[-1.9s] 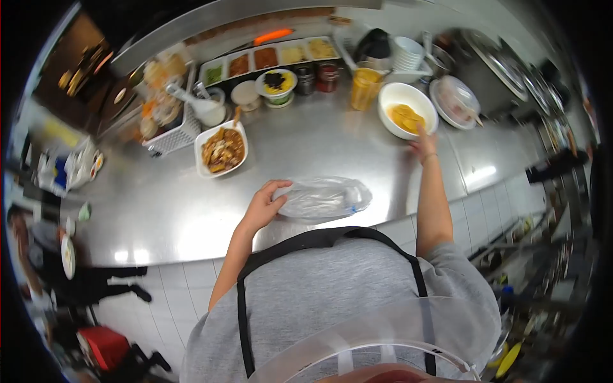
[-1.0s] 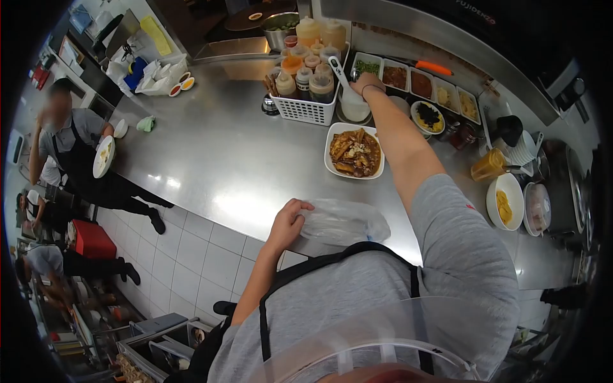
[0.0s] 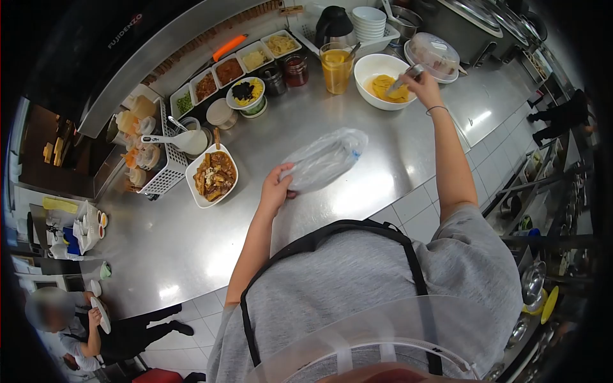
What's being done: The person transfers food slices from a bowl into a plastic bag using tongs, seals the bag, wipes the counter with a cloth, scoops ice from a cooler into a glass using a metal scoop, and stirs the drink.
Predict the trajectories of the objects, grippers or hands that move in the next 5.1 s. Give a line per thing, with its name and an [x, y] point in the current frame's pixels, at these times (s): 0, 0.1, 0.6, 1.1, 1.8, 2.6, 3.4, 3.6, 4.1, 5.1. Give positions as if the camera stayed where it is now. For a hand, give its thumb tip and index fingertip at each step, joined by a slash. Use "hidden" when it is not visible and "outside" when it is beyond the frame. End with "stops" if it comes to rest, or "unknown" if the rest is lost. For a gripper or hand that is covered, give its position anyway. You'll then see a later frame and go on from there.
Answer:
clear plastic bag over a tray: [326, 159] [331, 152] [354, 130] [357, 126] [360, 125] [359, 130] [358, 126] [351, 131] [344, 130] [344, 130]
metal tongs: [404, 79] [401, 84] [414, 70] [404, 67] [415, 68] [402, 73] [390, 70] [403, 88] [383, 89] [383, 89]
left hand: [291, 176]/[293, 166] [298, 167]/[299, 159] [326, 142]/[324, 136] [335, 138]/[326, 128] [336, 135]/[329, 123] [334, 142]/[326, 126] [336, 137]/[328, 119] [322, 147]/[309, 134] [203, 248]/[202, 241] [111, 296]/[115, 292]
right hand: [403, 74]/[408, 71] [397, 88]/[404, 77] [409, 71]/[412, 64] [400, 67]/[405, 60] [417, 69]/[416, 63] [399, 69]/[404, 67] [392, 68]/[393, 65] [398, 88]/[407, 81] [395, 66]/[401, 52] [188, 247]/[186, 239]

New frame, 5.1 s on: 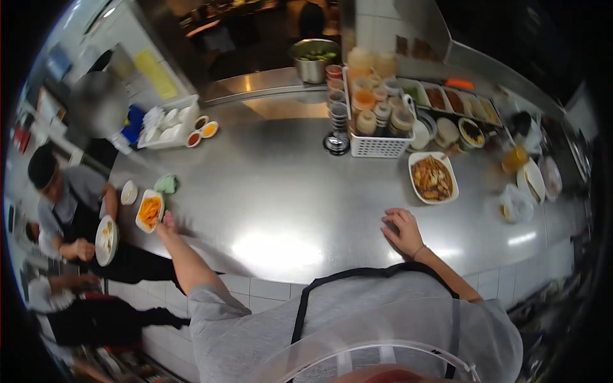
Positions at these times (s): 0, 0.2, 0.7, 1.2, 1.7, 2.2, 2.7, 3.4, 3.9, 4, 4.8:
square white bowl of orange-topped food: [149, 212] [150, 210] [154, 211] [207, 193] [258, 188] [265, 191] [256, 135] [247, 119] stops
square white bowl of brown stir-fry: [433, 178] [433, 178] [433, 178] [433, 178] [433, 178] [433, 178] [433, 178] [433, 178] [355, 222] [330, 210] [289, 120]
wooden serving spoon: hidden hidden hidden hidden [331, 91] [265, 163] [244, 121] [231, 108] stops
left hand: [154, 218]/[162, 216] [150, 218]/[154, 214] [154, 223]/[158, 220] [201, 219]/[201, 215] [246, 211]/[244, 206] [253, 212]/[250, 204] [243, 148]/[243, 149] [279, 202]/[263, 188] [274, 245]/[257, 233] [271, 245]/[255, 232] [220, 241]/[212, 226]
right hand: [388, 229]/[390, 220] [387, 228]/[389, 219] [416, 64]/[418, 56] [412, 37]/[412, 36] [326, 85]/[326, 81] [259, 149]/[259, 140] [352, 240]/[349, 238] [430, 199]/[422, 200] [373, 244]/[364, 248] [350, 230]/[341, 234] [323, 155]/[329, 133]

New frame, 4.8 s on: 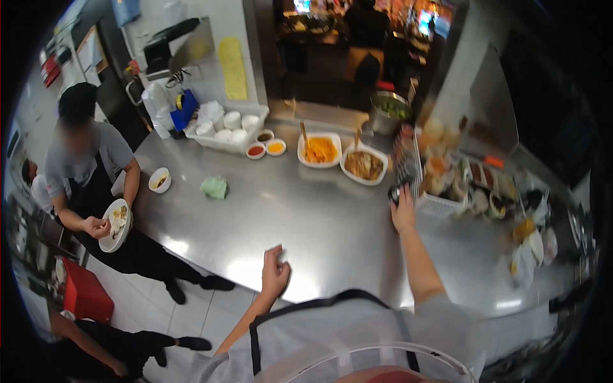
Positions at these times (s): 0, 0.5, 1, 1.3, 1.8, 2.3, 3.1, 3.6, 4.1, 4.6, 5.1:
white paper order slip: hidden hidden hidden hidden hidden [218, 7] [267, 227] [282, 218] [283, 218] [285, 217] [258, 161]
left hand: [286, 264]/[281, 248] [270, 208]/[270, 194] [268, 207]/[272, 200] [267, 207]/[271, 199] [270, 208]/[274, 202] [270, 206]/[276, 200] [269, 203]/[279, 204] [268, 199]/[275, 196] unknown
right hand: [393, 203]/[402, 186] [327, 114]/[327, 94] outside outside outside [221, 17]/[219, 12] [240, 207]/[247, 212] outside outside [258, 1]/outside [300, 216]/[305, 198]

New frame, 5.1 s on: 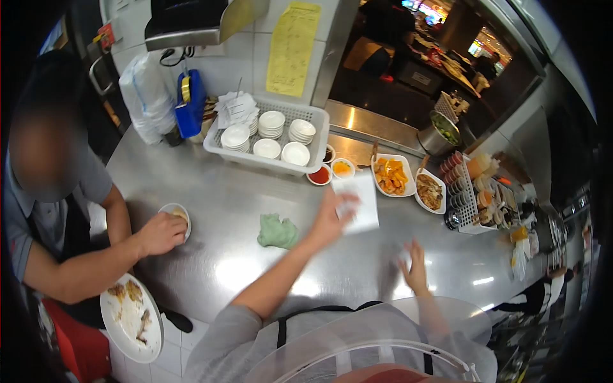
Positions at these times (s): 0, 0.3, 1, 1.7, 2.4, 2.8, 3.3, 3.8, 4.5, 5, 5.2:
white paper order slip: [355, 203] [250, 78] [240, 89] [232, 97] hidden hidden hidden hidden hidden hidden hidden
left hand: [354, 214]/[355, 203] [263, 86]/[248, 69] [233, 73]/[228, 75] [220, 86]/[206, 77] [373, 244]/[370, 226] [374, 241]/[378, 226] [379, 244]/[385, 230] [402, 263]/[411, 241] [391, 282]/[402, 252] [398, 348]/[421, 323] [408, 319]/[426, 291]
right hand: [400, 261]/[406, 244] [380, 293]/[384, 278] unknown

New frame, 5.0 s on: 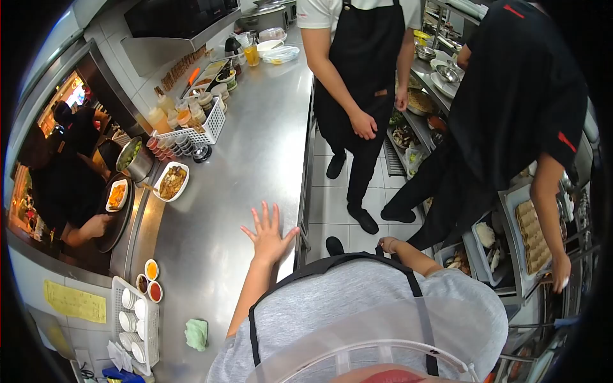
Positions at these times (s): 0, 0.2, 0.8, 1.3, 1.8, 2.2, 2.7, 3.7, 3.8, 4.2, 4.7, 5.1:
metal tongs: hidden hidden hidden hidden hidden hidden [281, 34] [273, 42] [276, 40] [273, 44] [276, 36] [275, 34]
left hand: [299, 231]/[274, 205] [264, 223]/[237, 205] [257, 233]/[230, 218] [239, 209]/[217, 200] [212, 182]/[196, 181] [198, 179]/[184, 183] [189, 195]/[180, 198] [256, 113]/[251, 116] [260, 109]/[254, 112] [261, 108]/[254, 111] [277, 51]/[269, 53] [279, 58]/[268, 55]
right hand: [378, 249]/[378, 246] [375, 250]/[374, 245] [342, 242]/[340, 243] [371, 244]/[368, 241] unknown

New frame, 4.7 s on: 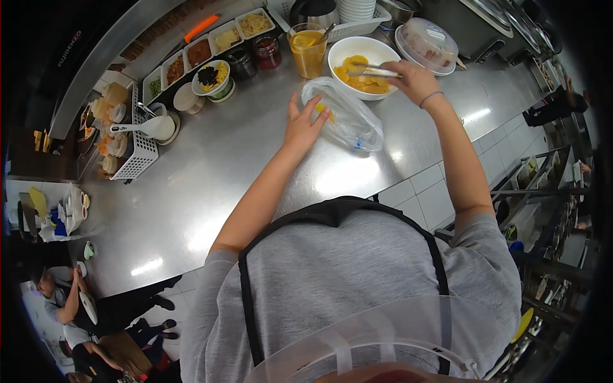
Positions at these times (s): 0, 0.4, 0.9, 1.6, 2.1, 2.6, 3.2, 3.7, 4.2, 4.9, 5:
metal tongs: [374, 71] [372, 67] [374, 60] [366, 58] [378, 51] [391, 79] [378, 53] [355, 68] [368, 63] [383, 73] [381, 70]
left hand: [325, 112]/[315, 96] [317, 125]/[309, 96] [319, 125]/[309, 96] [332, 126]/[320, 101] [327, 121]/[313, 93] [326, 122]/[313, 95] [328, 138]/[317, 111] stops
right hand: [391, 79]/[387, 67] [388, 78]/[382, 62] [388, 69]/[382, 54] [374, 64]/[371, 60] [387, 68]/[385, 62] [393, 94]/[395, 80] [384, 57]/[393, 56] [365, 68]/[375, 73] [378, 70]/[378, 63] [401, 79]/[391, 66] [397, 77]/[387, 65]

